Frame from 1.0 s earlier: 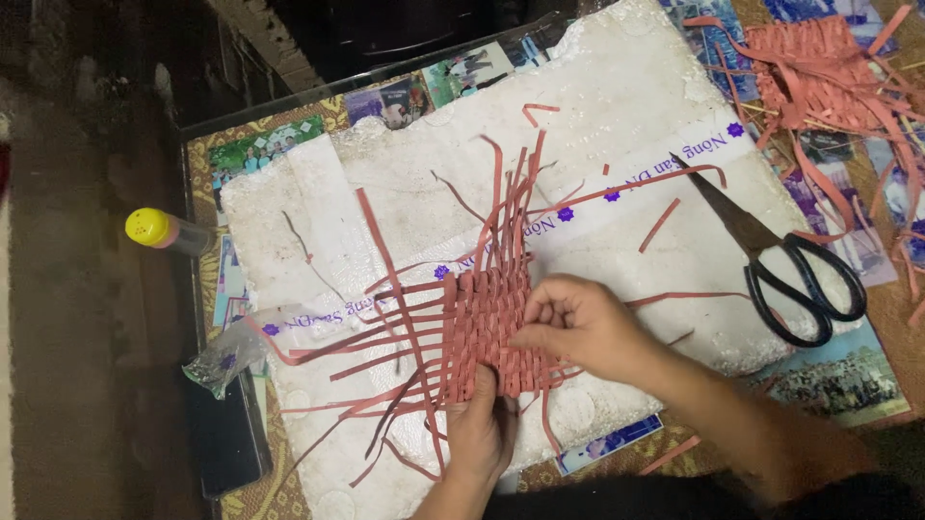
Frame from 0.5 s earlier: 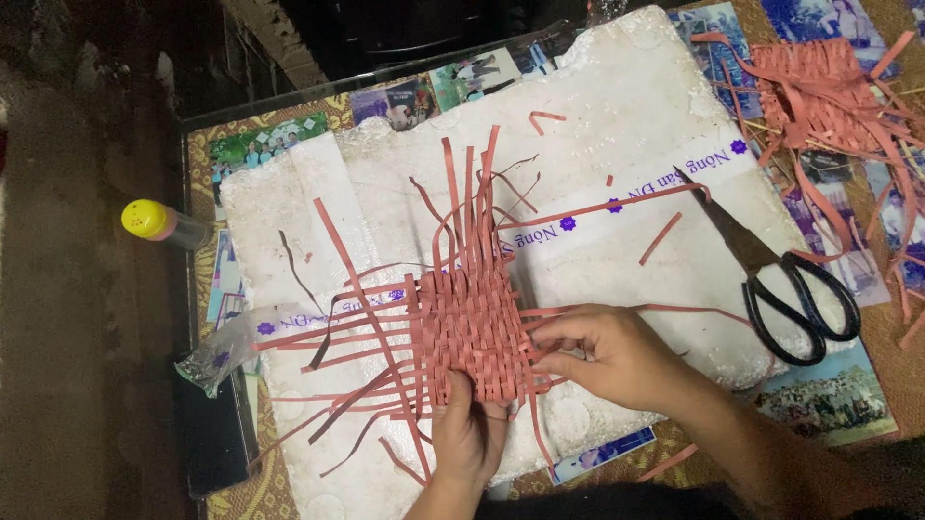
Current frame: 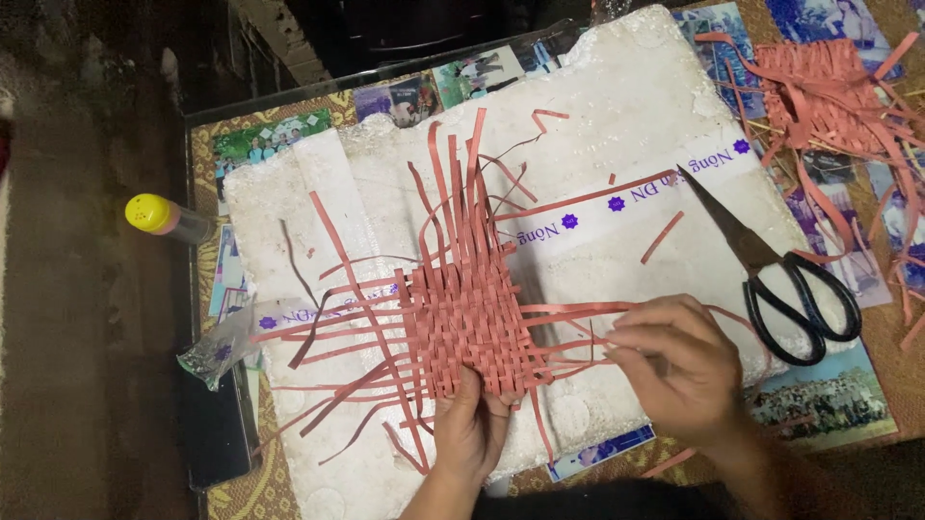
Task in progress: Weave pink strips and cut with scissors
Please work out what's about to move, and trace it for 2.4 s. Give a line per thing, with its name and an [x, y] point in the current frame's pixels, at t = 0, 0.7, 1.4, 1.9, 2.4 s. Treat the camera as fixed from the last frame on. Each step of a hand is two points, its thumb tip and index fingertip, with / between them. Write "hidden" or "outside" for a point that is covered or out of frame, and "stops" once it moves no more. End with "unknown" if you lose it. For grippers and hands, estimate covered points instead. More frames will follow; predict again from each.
pink woven mat with long loose strips: [465, 328] [445, 326] [411, 332] [429, 336] [421, 338]
left hand: [470, 371]/[473, 339] [451, 369]/[451, 336] [474, 367]/[476, 363] [483, 370]/[487, 355] [479, 372]/[488, 422]
right hand: [607, 349]/[609, 335] [606, 367]/[610, 363] [584, 433]/[567, 371] [537, 355]/[521, 334] [523, 412]/[538, 413]

